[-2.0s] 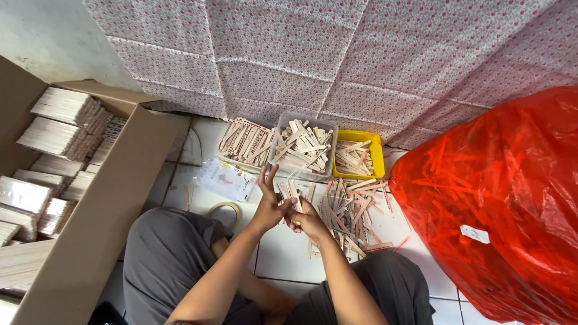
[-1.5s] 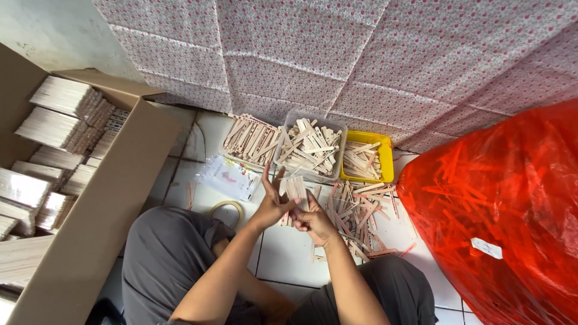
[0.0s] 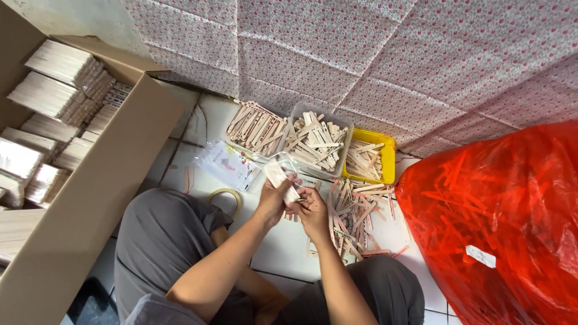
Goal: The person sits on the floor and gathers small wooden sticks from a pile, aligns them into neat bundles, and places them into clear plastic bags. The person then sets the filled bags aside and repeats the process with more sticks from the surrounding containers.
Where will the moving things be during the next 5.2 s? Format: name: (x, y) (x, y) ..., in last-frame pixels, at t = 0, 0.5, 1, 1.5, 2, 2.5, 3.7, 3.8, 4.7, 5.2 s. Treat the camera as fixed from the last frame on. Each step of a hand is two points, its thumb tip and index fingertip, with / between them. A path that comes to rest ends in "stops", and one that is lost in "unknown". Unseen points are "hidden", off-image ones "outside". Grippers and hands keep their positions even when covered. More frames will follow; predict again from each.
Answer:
clear plastic bag of wooden sticks: (282, 178) (293, 176) (306, 192) (294, 201) (282, 186) (253, 168) (239, 180) (226, 170) (212, 156) (257, 179)
left hand: (294, 174)/(288, 170) (308, 190)/(303, 187) (320, 211)/(313, 206) (299, 185)/(300, 189) (288, 177)/(288, 183) (256, 157)/(257, 163) (241, 171)/(234, 176) (231, 159)/(227, 166) (210, 143)/(213, 148) (261, 167)/(261, 173)
right hand: (291, 203)/(299, 194) (297, 201)/(315, 186) (311, 189)/(314, 190) (300, 195)/(304, 195) (279, 209)/(296, 183) (299, 201)/(304, 198) (301, 188)/(300, 180) (267, 196)/(271, 180) (289, 196)/(306, 188) (304, 194)/(309, 194)

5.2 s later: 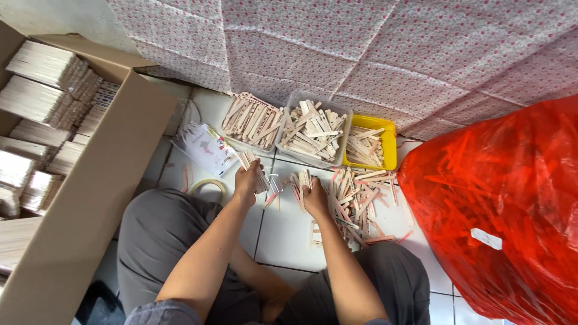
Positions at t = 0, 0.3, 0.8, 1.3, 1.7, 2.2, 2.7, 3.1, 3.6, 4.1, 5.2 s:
clear plastic bag of wooden sticks: (256, 172) (256, 175) (258, 177) (258, 177) (259, 178) (279, 186) (274, 183) stops
bundle of wooden sticks: (304, 183) (315, 176) (315, 179) (314, 178) (313, 181) (305, 184) (308, 184) (306, 185) (304, 186) (306, 185) (297, 186)
left hand: (258, 160)/(259, 166) (260, 164)/(260, 170) (261, 167)/(263, 173) (263, 169)/(263, 175) (264, 170)/(264, 174) (288, 173)/(288, 178) (280, 170)/(281, 174) (279, 171)/(280, 173) (279, 170)/(280, 174) (277, 171)/(279, 174) (283, 169)/(286, 170)
right hand: (304, 185)/(309, 185) (312, 178)/(313, 177) (319, 172)/(309, 169) (315, 174)/(308, 171) (318, 173)/(308, 174) (312, 176)/(304, 175) (305, 178)/(302, 171) (304, 178)/(298, 176) (305, 177)/(295, 173) (305, 179)/(302, 175) (292, 183)/(287, 173)

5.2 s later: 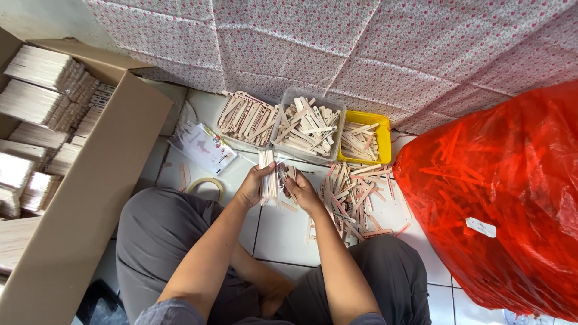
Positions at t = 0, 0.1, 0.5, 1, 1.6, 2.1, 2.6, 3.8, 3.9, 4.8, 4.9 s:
clear plastic bag of wooden sticks: (270, 175) (270, 175) (271, 176) (259, 173) (267, 177) (279, 179) (280, 179) (278, 176) (278, 176) (251, 160) (251, 159)
left hand: (277, 163)/(280, 165) (278, 163)/(280, 165) (277, 166)/(280, 168) (263, 160)/(266, 163) (270, 163)/(272, 166) (284, 167)/(286, 168) (284, 168)/(286, 169) (282, 165)/(285, 166) (283, 164)/(286, 166) (253, 147)/(262, 141) (253, 147)/(262, 141)
right hand: (287, 177)/(282, 168) (285, 176)/(279, 168) (279, 183)/(279, 183) (292, 174)/(287, 172) (298, 170)/(296, 169) (297, 172)/(295, 171) (298, 177)/(293, 170) (291, 182)/(282, 177) (292, 182)/(283, 176) (281, 182)/(282, 175) (281, 182)/(282, 176)

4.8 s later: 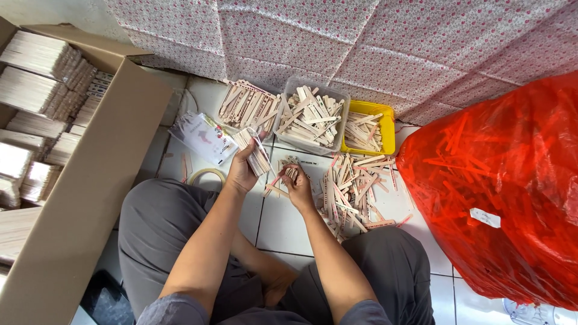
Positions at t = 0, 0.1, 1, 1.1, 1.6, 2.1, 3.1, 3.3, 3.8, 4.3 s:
clear plastic bag of wooden sticks: (253, 152) (252, 151) (258, 156) (261, 157) (259, 159) (264, 161) (276, 165) (258, 157) (263, 157) (274, 160)
bundle of wooden sticks: (290, 172) (290, 170) (294, 197) (287, 196) (289, 192) (287, 193) (290, 192) (284, 176) (272, 163) hidden
left hand: (255, 139)/(264, 132) (254, 138)/(263, 132) (258, 142)/(260, 142) (263, 143)/(263, 143) (270, 148)/(266, 149) (272, 148)/(268, 151) (297, 175)/(281, 158) (279, 158)/(260, 144) (282, 157)/(269, 149) (294, 164)/(281, 153)
right hand: (282, 174)/(284, 167) (282, 174)/(283, 168) (289, 191)/(283, 192) (282, 192)/(278, 189) (283, 185)/(283, 175) (281, 189)/(281, 176) (287, 187)/(292, 165) (288, 186)/(295, 168) (276, 176)/(281, 163) (282, 181)/(292, 156)

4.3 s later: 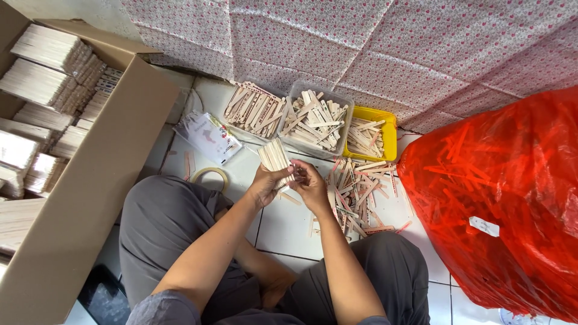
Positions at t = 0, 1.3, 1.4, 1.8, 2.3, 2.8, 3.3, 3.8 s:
clear plastic bag of wooden sticks: (277, 162) (288, 183) (288, 182) (261, 162) stops
bundle of wooden sticks: hidden hidden hidden (297, 171) (307, 173) (309, 177) (308, 168) (312, 169)
left hand: (297, 167)/(284, 156) (303, 185)/(294, 172) (301, 182)/(292, 170) (273, 159)/(261, 154) (269, 158)/(257, 153) stops
right hand: (284, 183)/(295, 159) (297, 171)/(298, 173) (300, 169)/(300, 172) (294, 181)/(302, 171) (309, 177)/(311, 171) (304, 183)/(307, 176) (309, 168)/(303, 167) (313, 164)/(303, 169)

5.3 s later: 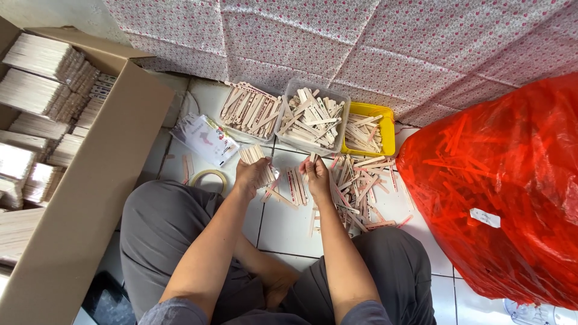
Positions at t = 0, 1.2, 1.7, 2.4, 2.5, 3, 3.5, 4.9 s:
clear plastic bag of wooden sticks: (257, 164) (250, 160) (252, 160) (249, 155) (250, 156) (257, 160) (268, 164) (248, 156)
bundle of wooden sticks: (312, 165) (281, 186) (283, 176) (286, 175) (286, 174) (283, 175) (281, 178) hidden
left hand: (267, 162)/(257, 160) (258, 154)/(247, 155) (261, 152)/(248, 152) (265, 149)/(248, 149) (266, 150)/(248, 150) (274, 155)/(256, 152) (292, 166)/(271, 157) (264, 156)/(244, 156)
right hand: (308, 159)/(304, 163) (282, 193)/(286, 193) (286, 186)/(290, 184) (289, 181)/(292, 178) (288, 179)/(293, 176) (290, 191)/(296, 163) (292, 196)/(297, 160) (295, 183)/(302, 178)

